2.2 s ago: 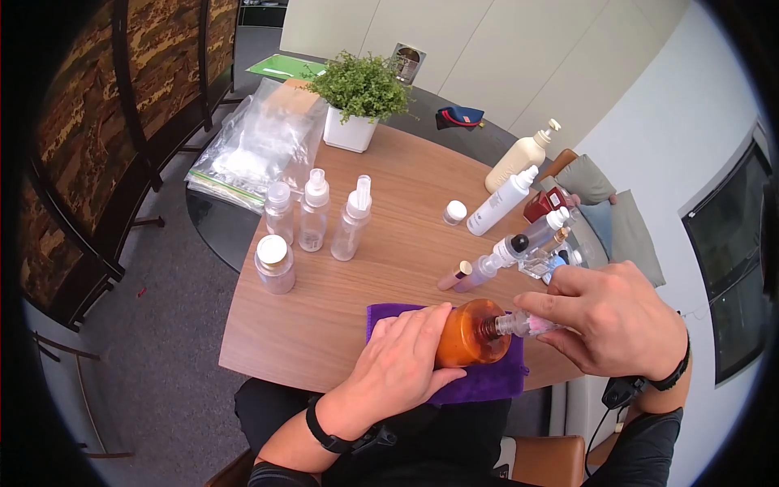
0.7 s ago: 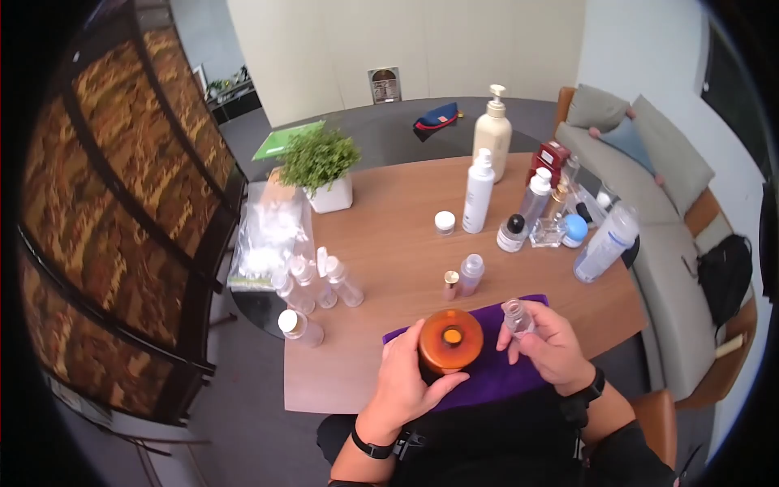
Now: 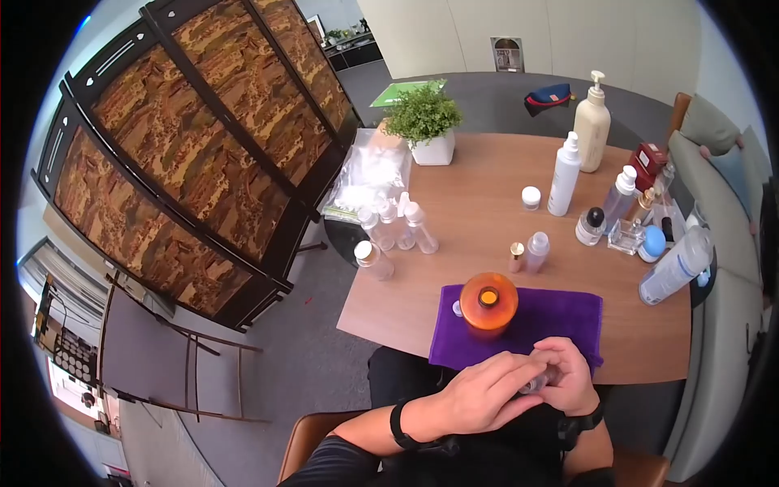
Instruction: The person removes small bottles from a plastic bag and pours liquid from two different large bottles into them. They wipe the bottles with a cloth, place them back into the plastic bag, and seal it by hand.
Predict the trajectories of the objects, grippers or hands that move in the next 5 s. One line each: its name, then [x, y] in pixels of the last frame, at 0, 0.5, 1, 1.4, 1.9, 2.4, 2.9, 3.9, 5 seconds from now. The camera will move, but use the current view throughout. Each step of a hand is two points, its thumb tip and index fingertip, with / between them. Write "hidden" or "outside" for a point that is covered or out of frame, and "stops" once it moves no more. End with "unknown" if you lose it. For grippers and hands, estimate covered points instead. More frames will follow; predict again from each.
small clear bottle with pink label: [536, 381] [528, 372] [527, 375] [527, 374] [511, 385] [395, 264] stops
small clear plastic cap: [458, 308] [477, 343] [495, 377] [502, 376] [482, 391] hidden hidden [388, 246] [388, 246]
small frosted lavender bottle: [536, 254] [536, 254] [536, 254] [536, 254] [536, 254] [536, 254] [536, 254] [542, 254] [532, 366]
small translucent cap: [539, 240] [539, 240] [539, 240] [539, 240] [539, 240] [539, 240] [539, 240] [551, 240] [526, 367]
left hand: [538, 405]/[541, 360] [463, 316]/[461, 302] [491, 385]/[495, 366] [497, 388]/[505, 367] [501, 400]/[494, 371] [391, 260]/[379, 229] [399, 263]/[388, 231] [463, 336]/[460, 323] [539, 396]/[538, 348]
right hand: [522, 396]/[536, 343] [516, 392]/[522, 364] [511, 393]/[517, 364] [509, 393]/[515, 364] [508, 413]/[518, 362] [511, 393]/[516, 363] [511, 391]/[515, 363] [529, 261]/[538, 241] [517, 380]/[522, 349]

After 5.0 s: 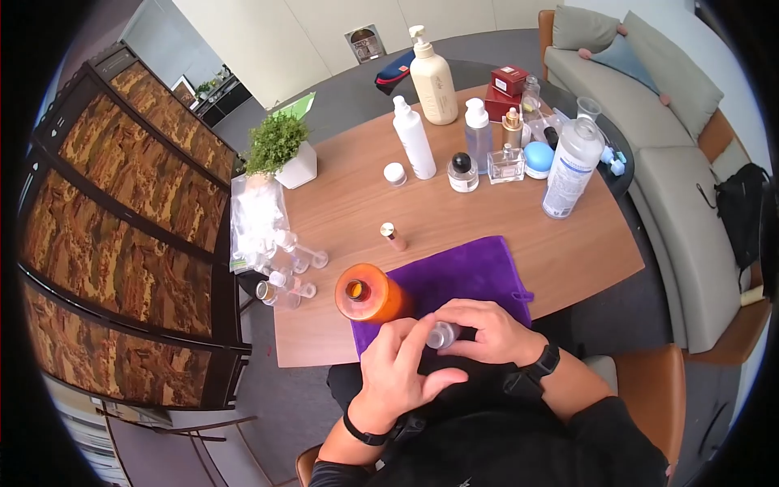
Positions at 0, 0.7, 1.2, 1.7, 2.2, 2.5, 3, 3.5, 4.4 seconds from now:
small frosted lavender bottle: [447, 332] [450, 334] [442, 331] [450, 318] [427, 300] [386, 288] [375, 291] [374, 290] [361, 290]
small translucent cap: [436, 337] [377, 324] [346, 315] [342, 315] hidden hidden hidden hidden hidden
left hand: [464, 359]/[433, 316] [443, 354]/[446, 332] [353, 320]/[343, 306] [380, 339]/[326, 272] [404, 326]/[352, 279] stops
right hand: [441, 351]/[429, 320] [440, 350]/[428, 323] [439, 350]/[428, 320] [446, 338]/[440, 302] [437, 317]/[436, 265] [406, 313]/[402, 253] [405, 313]/[383, 259] [410, 308]/[380, 259] [408, 303]/[366, 263]

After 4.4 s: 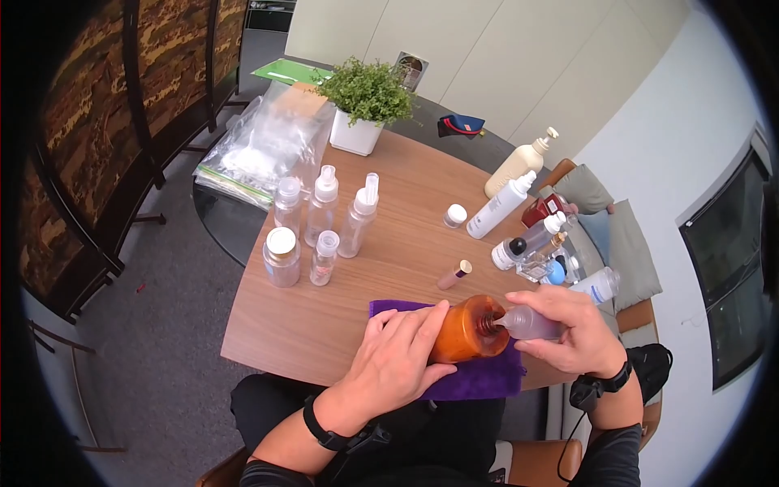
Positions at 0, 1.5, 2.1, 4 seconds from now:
right hand: [520, 347]/[509, 297] [525, 346]/[509, 294] [527, 347]/[510, 293] [535, 338]/[509, 285]

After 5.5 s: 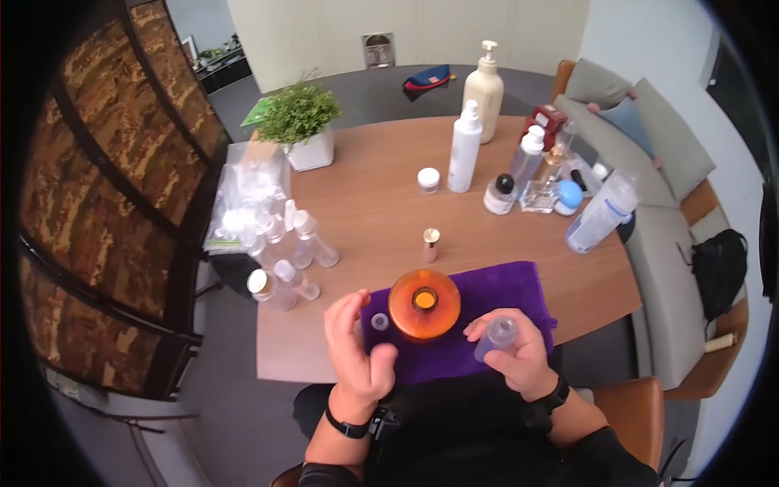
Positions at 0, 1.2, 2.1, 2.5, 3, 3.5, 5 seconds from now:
small frosted lavender bottle: [495, 337] [473, 368] [329, 275] stops
slim pink glass vial: [430, 252] [430, 252] [430, 252] [430, 252] [430, 252] [442, 246] [483, 360]
small gold cap: [431, 236] [431, 236] [431, 236] [431, 236] [431, 236] [445, 231] [476, 361]
left hand: [403, 343]/[357, 293] [485, 388]/[480, 355] [331, 275]/[311, 243] [334, 275]/[309, 244] [406, 357]/[389, 333] [401, 358]/[389, 341] [481, 374]/[487, 334]
right hand: [481, 361]/[483, 318] [454, 396]/[463, 355] [456, 396]/[460, 367] [456, 394]/[460, 368] [486, 264]/[489, 229] [422, 247]/[432, 250] [462, 374]/[466, 356]

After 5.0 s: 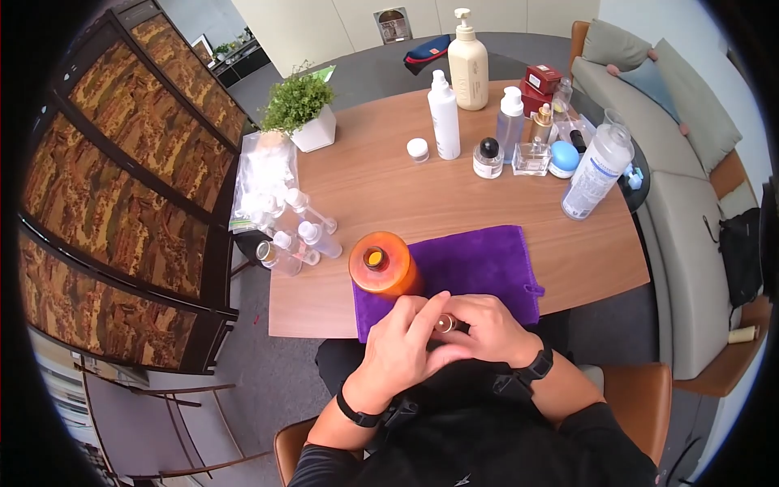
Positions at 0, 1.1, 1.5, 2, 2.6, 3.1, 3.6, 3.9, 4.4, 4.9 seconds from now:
slim pink glass vial: [453, 323] [453, 319] [453, 317] [459, 304] [429, 264] [395, 254] [384, 255] [378, 252] [372, 254] [370, 257]
small gold cap: [444, 323] [447, 326] [349, 294] [364, 277] hidden hidden hidden hidden hidden hidden
left hand: [451, 336]/[450, 295] [455, 331]/[445, 313] [358, 300]/[345, 286] [377, 301]/[362, 246] [414, 308]/[368, 249] [411, 308]/[366, 250] unknown
right hand: [436, 335]/[440, 318] [439, 333]/[438, 318] [435, 329]/[434, 310] [445, 315]/[461, 296] [448, 280]/[444, 239] [415, 276]/[404, 234] [409, 273]/[403, 242] [407, 270]/[396, 238] stops

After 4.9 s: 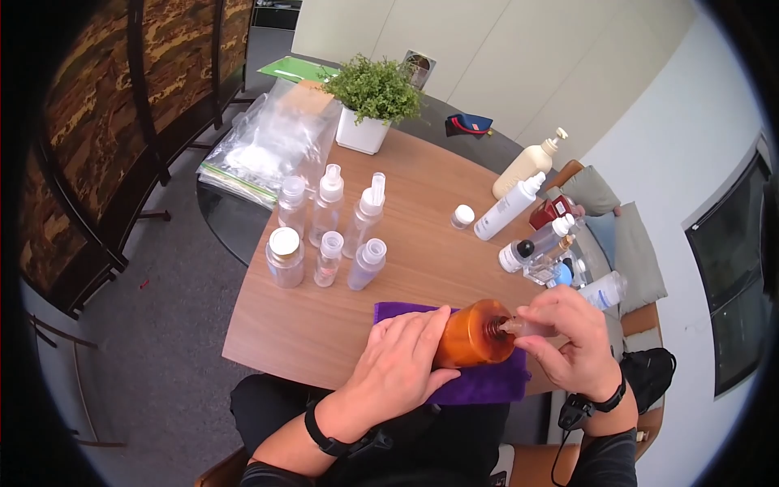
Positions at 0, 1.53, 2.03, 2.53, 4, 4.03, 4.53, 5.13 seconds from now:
slim pink glass vial: [527, 328] [523, 324] [518, 324] [514, 326] [498, 359] [500, 360] [493, 376] [470, 409]
right hand: [514, 342]/[521, 316] [517, 340]/[521, 311] [518, 338]/[518, 312] [520, 340]/[515, 312] [513, 362]/[498, 345] [513, 363]/[497, 346] [495, 385]/[491, 350] [498, 417]/[465, 370]

